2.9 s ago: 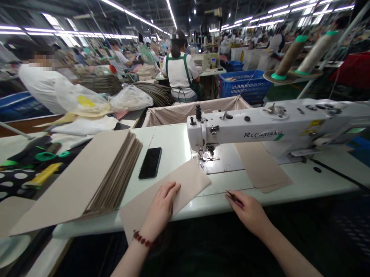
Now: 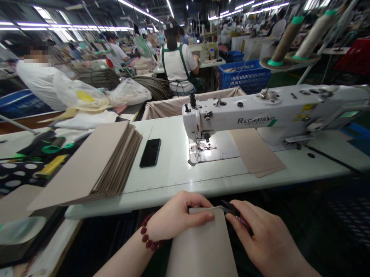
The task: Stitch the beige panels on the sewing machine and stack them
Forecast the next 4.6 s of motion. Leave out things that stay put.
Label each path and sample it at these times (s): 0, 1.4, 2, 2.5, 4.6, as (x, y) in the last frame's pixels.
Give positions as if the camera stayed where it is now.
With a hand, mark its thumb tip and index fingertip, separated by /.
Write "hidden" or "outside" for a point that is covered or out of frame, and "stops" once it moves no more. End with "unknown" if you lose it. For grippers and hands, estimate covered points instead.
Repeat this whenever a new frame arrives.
beige fabric panel: (202, 249) (200, 254) (202, 254) (218, 241) (53, 116)
thread snips: (236, 213) (238, 215) (236, 215) (248, 197) hidden
left hand: (213, 216)/(215, 216) (220, 224)/(219, 227) (222, 225)/(220, 227) (214, 212)/(205, 216) (11, 155)/(29, 139)
right hand: (233, 218)/(229, 210) (235, 222)/(242, 225) (235, 220)/(244, 224) (237, 201)/(238, 207) unknown

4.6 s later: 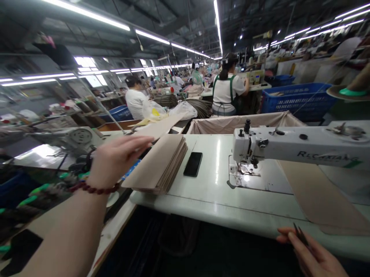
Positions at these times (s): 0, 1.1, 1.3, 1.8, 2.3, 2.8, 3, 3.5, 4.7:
beige fabric panel: (157, 129) (156, 159) stops
beige fabric panel: (321, 196) (315, 187) (278, 212) (226, 192) (227, 203) (227, 201) (227, 200) (227, 195) (225, 164)
thread snips: hidden (332, 228) (300, 214) (247, 192) (246, 183) stops
left hand: (146, 150)/(151, 142) (184, 188)/(188, 173) (235, 209)/(245, 195) (224, 209)/(226, 200) (228, 192)/(233, 180) (229, 191)/(234, 178) stops

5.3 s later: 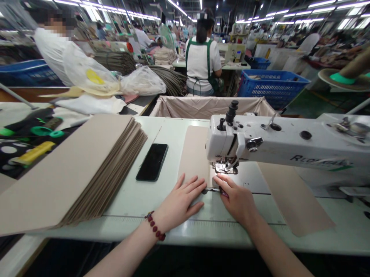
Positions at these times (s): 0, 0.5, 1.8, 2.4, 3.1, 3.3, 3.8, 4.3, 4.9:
beige fabric panel: (195, 155) (196, 144) (196, 143) (196, 144) (162, 219) (186, 218) (184, 234) outside outside
thread snips: (220, 190) (223, 190) (222, 191) (222, 191) (260, 242) (271, 259) (266, 269) outside outside
left hand: (203, 204)/(210, 185) (207, 188)/(210, 170) unknown
right hand: (224, 191)/(214, 177) (225, 191)/(216, 178) (224, 191)/(216, 178) (224, 192)/(216, 179) (250, 236)/(247, 236) (268, 263)/(263, 263) (258, 272)/(254, 250) outside outside/(328, 270)

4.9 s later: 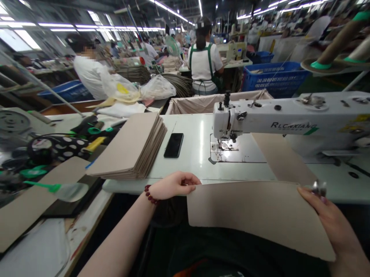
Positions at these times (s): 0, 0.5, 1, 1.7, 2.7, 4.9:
beige fabric panel: (257, 214) (240, 202) (223, 169) (226, 169) (224, 169) (138, 128)
beige fabric panel: (282, 159) (282, 159) (282, 159) (282, 159) (282, 159) (219, 185)
thread snips: (320, 192) (314, 195) (282, 200) (261, 206) (262, 199) hidden
left hand: (197, 189)/(201, 188) (190, 173)/(189, 178) (168, 163)/(170, 164) (208, 191)/(213, 177) (207, 192)/(212, 178) (214, 191)/(222, 174)
right hand: (298, 191)/(295, 193) (294, 193)/(291, 194) (272, 197)/(263, 188) (259, 208)/(259, 211) (260, 201)/(259, 205) (199, 225)/(200, 225)

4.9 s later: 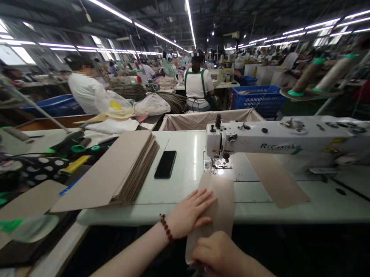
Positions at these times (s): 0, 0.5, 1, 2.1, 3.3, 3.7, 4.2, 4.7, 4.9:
beige fabric panel: (215, 212) (206, 190) (200, 175) (203, 201) stops
right hand: (194, 266)/(195, 264) (228, 157)/(225, 150) (224, 156)/(224, 159) (217, 161)/(220, 163) (217, 160)/(220, 163) (217, 160)/(220, 163) (218, 160)/(220, 163) (229, 168)/(224, 162) (228, 171)/(220, 162)

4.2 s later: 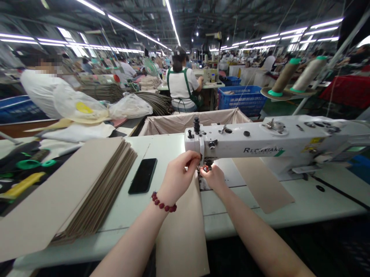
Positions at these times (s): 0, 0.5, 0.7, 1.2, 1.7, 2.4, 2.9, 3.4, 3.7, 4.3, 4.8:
beige fabric panel: (182, 225) (178, 224) (180, 222) (180, 218) (179, 216) (180, 206) (180, 188) (181, 172) (180, 166) (178, 157) (176, 153)
thread snips: hidden (211, 174) (210, 173) (209, 173) (209, 174) (207, 182) stops
left hand: (197, 161)/(201, 161) (190, 202)/(192, 182) (192, 198)/(193, 179) (192, 198)/(193, 178) (190, 198)/(193, 180) (187, 194)/(192, 182) (187, 193)/(191, 182) (187, 192)/(192, 182) (187, 193)/(192, 182) (188, 190)/(190, 176) (188, 189)/(189, 174)
right hand: (202, 168)/(205, 172) (213, 177)/(208, 170) (213, 180)/(204, 171) (211, 181)/(203, 171) (211, 181)/(203, 172) (209, 189)/(199, 182) stops

